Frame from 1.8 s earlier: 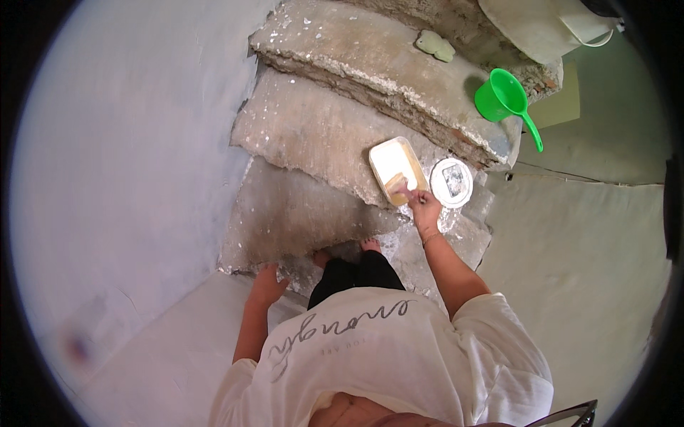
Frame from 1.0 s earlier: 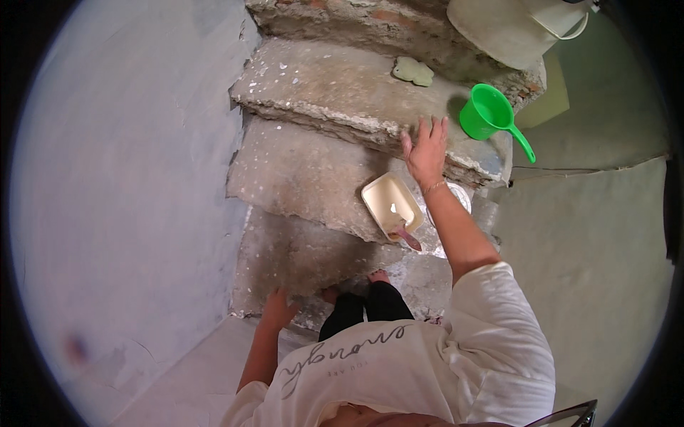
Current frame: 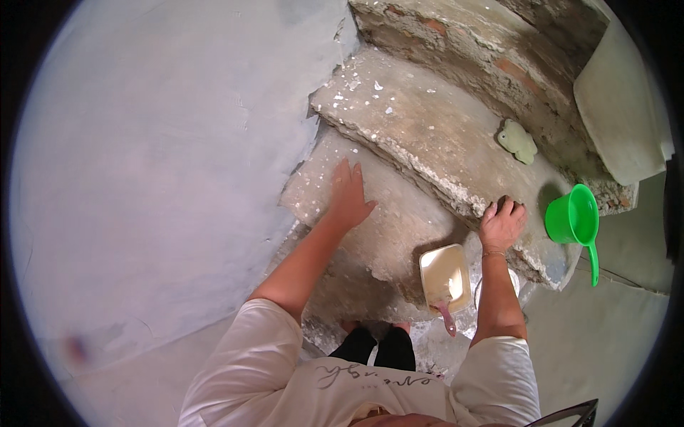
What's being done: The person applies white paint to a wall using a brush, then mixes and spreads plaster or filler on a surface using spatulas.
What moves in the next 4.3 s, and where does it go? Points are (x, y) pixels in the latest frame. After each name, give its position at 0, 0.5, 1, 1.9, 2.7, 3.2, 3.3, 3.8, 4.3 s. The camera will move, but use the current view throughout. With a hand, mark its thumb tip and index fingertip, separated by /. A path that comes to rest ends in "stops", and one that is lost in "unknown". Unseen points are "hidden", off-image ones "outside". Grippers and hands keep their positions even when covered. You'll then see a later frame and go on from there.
pink-handled paintbrush: (445, 313) (445, 313) (445, 313) (445, 313) (443, 298) (454, 300) stops
left hand: (374, 201)/(355, 164) (361, 134)/(341, 153) (344, 115)/(347, 135) (346, 106)/(344, 132) stops
right hand: (495, 206)/(507, 198) (495, 208)/(508, 199) (495, 210)/(509, 201) (495, 250)/(506, 241) (442, 307)/(451, 310) (456, 299)/(467, 299) (461, 294)/(474, 292) (457, 294)/(463, 290) (464, 286)/(459, 284)

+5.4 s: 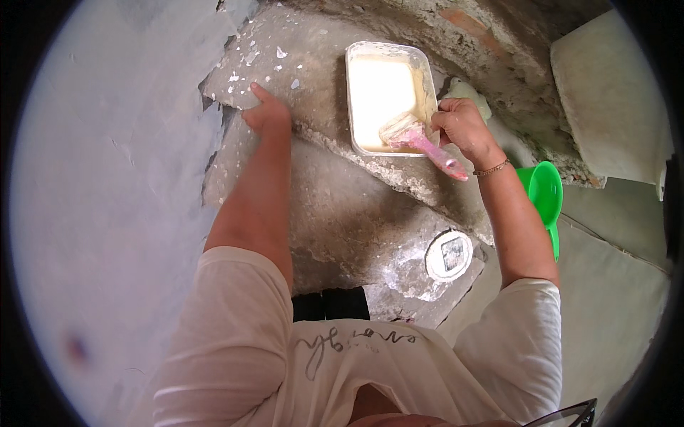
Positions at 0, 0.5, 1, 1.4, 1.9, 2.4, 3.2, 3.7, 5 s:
pink-handled paintbrush: (418, 141) (419, 139) (417, 138) (403, 119) (443, 142) (454, 134) (455, 124) (416, 152) (413, 138)
left hand: (256, 83)/(252, 113) (256, 82)/(251, 109) (261, 80)/(254, 110) (262, 78)/(255, 107) (256, 87)/(249, 114) (331, 234)/(330, 230) (349, 226)/(344, 233) (350, 226)/(343, 223) (352, 222)/(346, 219)
right hand: (434, 120)/(432, 124) (459, 145)/(455, 135) (434, 161)/(448, 145) (401, 109)/(411, 107) (462, 159)/(468, 142) (466, 157)/(469, 137) (494, 160)/(480, 139) (430, 172)/(442, 153) (453, 169)/(452, 150)

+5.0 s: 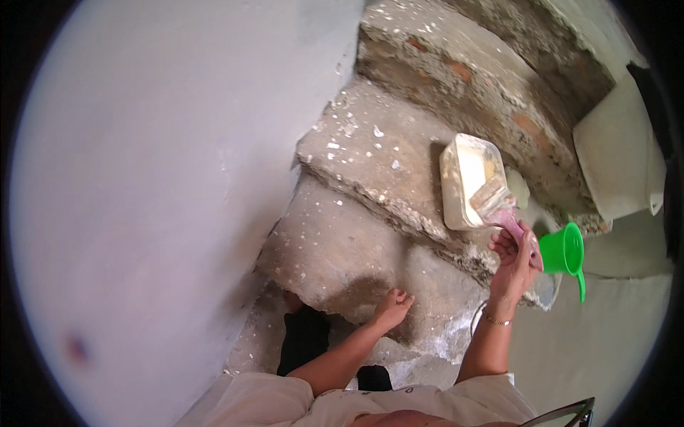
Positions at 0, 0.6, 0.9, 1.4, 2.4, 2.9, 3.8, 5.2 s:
pink-handled paintbrush: (503, 217) (510, 215) (523, 201) (405, 93) (370, 61) (373, 70) (386, 87) (358, 66)
right hand: (532, 237)/(524, 224) (522, 238)/(522, 226) (546, 243)/(535, 224) (426, 116)/(428, 104) (363, 85)/(365, 75) (369, 91)/(370, 80) (405, 97)/(404, 92) (368, 80)/(367, 73)

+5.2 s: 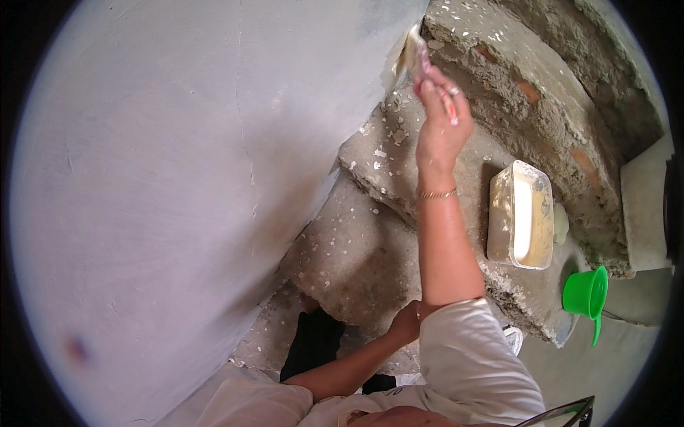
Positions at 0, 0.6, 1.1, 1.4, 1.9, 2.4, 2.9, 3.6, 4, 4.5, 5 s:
pink-handled paintbrush: (422, 68) (401, 112) (424, 97) (377, 149) (424, 98) (421, 106) (384, 164) (350, 194) (345, 203) (337, 208) (333, 219)
left hand: (432, 318)/(426, 310) (437, 323)/(433, 308) (435, 324)/(429, 312) (435, 323)/(431, 307) (435, 319)/(427, 312) (435, 323)/(426, 316) (440, 336)/(440, 320) (441, 342)/(434, 326) (440, 344)/(436, 330) (438, 349)/(432, 331) (435, 356)/(426, 344)
right hand: (432, 87)/(431, 78) (418, 116)/(414, 113) (439, 93)/(436, 91) (408, 141)/(397, 143) (437, 97)/(431, 98) (439, 103)/(433, 104) (395, 179)/(388, 175) (348, 200)/(349, 198) (350, 210)/(348, 205) (333, 233)/(333, 222) (331, 236)/(332, 228)

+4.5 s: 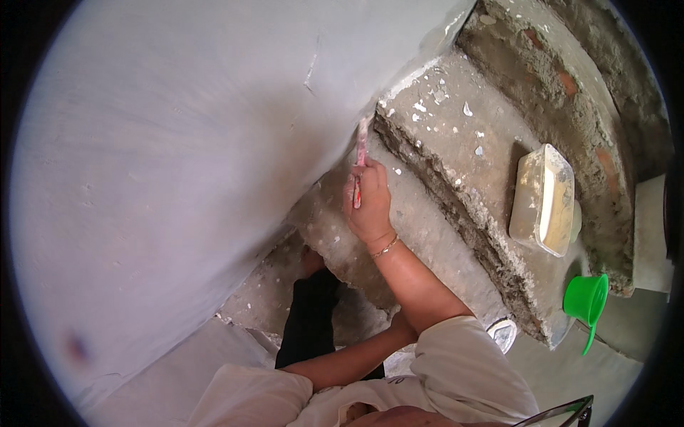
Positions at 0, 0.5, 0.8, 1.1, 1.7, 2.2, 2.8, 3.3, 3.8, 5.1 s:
pink-handled paintbrush: (360, 156) (352, 168) (365, 145) (364, 171) (369, 150) (349, 172) (331, 191) (288, 237) (335, 191) (340, 210)
left hand: (436, 327)/(431, 307) (430, 335)/(423, 321) (423, 329)/(419, 314) (426, 334)/(419, 317) (423, 340)/(416, 320) unknown
right hand: (352, 181)/(354, 170) (347, 186)/(351, 177) (382, 143)/(379, 144) (369, 171)/(370, 168) (362, 164)/(366, 161) (344, 173)/(346, 177) (330, 193)/(333, 191) (292, 229)/(294, 228) (335, 188)/(336, 195) (357, 209)/(353, 206)

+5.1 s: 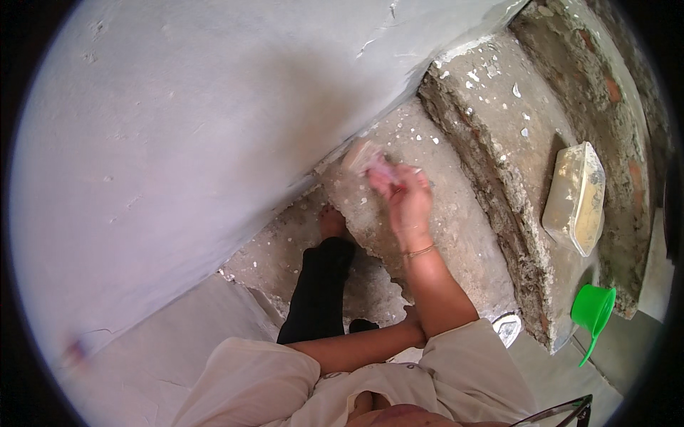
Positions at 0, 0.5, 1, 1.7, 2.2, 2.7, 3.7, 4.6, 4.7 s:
pink-handled paintbrush: (377, 168) (396, 162) (364, 160) (302, 209) (397, 138) (427, 128) (405, 139) (415, 90) (404, 93)
right hand: (397, 169)/(392, 165) (395, 173)/(404, 163) (362, 172)/(361, 161) (324, 221)/(313, 204) (403, 153)/(399, 141) (421, 149)/(418, 134) (405, 165)/(407, 138) (410, 129)/(424, 97) (408, 138)/(418, 107)

